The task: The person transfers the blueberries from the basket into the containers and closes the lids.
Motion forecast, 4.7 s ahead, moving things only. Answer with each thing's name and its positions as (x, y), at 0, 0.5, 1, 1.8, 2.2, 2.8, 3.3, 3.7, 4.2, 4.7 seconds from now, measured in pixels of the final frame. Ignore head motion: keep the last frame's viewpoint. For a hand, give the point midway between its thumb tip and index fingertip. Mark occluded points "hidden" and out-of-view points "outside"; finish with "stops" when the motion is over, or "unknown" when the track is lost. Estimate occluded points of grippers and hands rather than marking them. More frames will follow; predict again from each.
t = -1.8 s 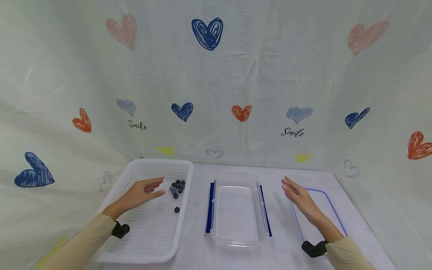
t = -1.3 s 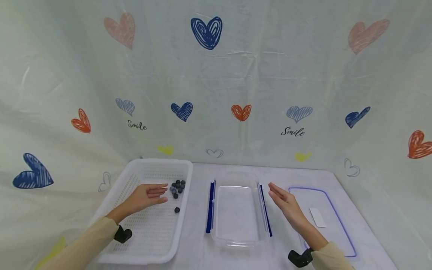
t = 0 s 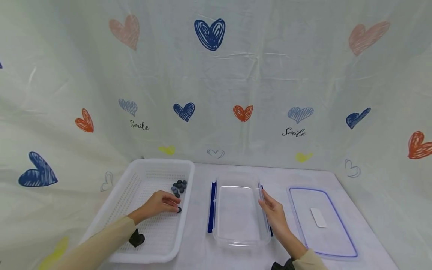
dark blueberry: (180, 210) (179, 210) (179, 208) (173, 195) (171, 188) (179, 182) (193, 180) (201, 180) (210, 180) (223, 186)
left hand: (175, 208) (176, 211) (176, 211) (170, 200) (168, 192) (175, 185) (189, 182) (197, 182) (207, 182) (221, 188)

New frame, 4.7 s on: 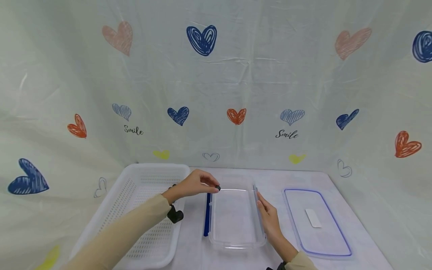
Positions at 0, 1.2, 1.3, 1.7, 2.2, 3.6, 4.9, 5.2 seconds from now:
dark blueberry: (218, 188) (224, 209) stops
left hand: (216, 190) (220, 184) (219, 183) (209, 179) (193, 177) (167, 194) (170, 202) (171, 203)

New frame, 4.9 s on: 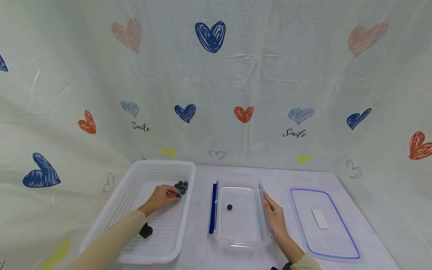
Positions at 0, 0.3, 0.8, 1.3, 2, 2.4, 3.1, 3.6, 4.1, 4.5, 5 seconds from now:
dark blueberry: (179, 197) (180, 197) (180, 197) (178, 194) (175, 179) (179, 174) (196, 172) (212, 175) (224, 179) (231, 185) (254, 245)
left hand: (176, 199) (177, 200) (177, 200) (174, 197) (171, 182) (174, 176) (191, 173) (208, 177) (221, 181) (226, 183) (223, 181)

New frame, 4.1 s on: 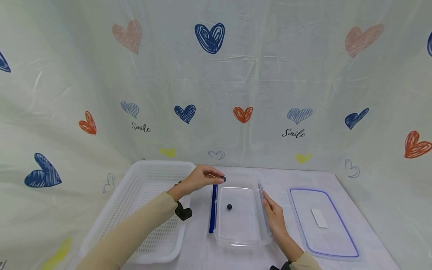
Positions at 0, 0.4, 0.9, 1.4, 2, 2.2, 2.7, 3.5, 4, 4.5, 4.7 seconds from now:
dark blueberry: (224, 178) (230, 185) (254, 244) stops
left hand: (221, 181) (226, 183) (223, 181) (211, 175) (190, 170) (185, 170) (173, 174) (169, 183) (171, 187) stops

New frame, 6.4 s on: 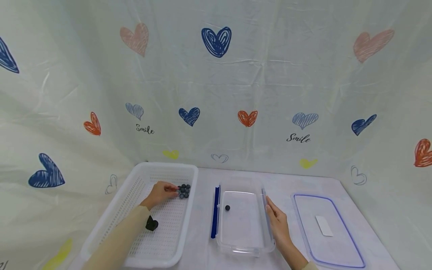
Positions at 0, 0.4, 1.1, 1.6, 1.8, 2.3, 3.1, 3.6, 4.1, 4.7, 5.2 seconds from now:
pale blueberry: (178, 191) (175, 187) (178, 175) (192, 172) (198, 172) (210, 173) (227, 179) (262, 229) stops
left hand: (174, 193) (171, 189) (173, 175) (187, 173) (193, 173) (205, 174) (221, 180) (228, 184) (222, 180) (205, 172) (189, 172)

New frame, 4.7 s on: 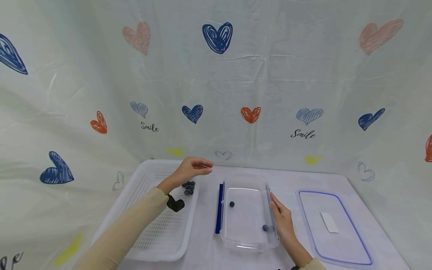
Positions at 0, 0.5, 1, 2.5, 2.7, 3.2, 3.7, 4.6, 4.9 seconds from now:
dark blueberry: (186, 192) (186, 192) (186, 192) (186, 192) (186, 192) (187, 192) (186, 190) (185, 174) (188, 171)
left hand: (208, 169) (193, 169) (186, 174) (182, 191) (183, 192) (183, 194) (183, 193) (181, 176) (184, 173)

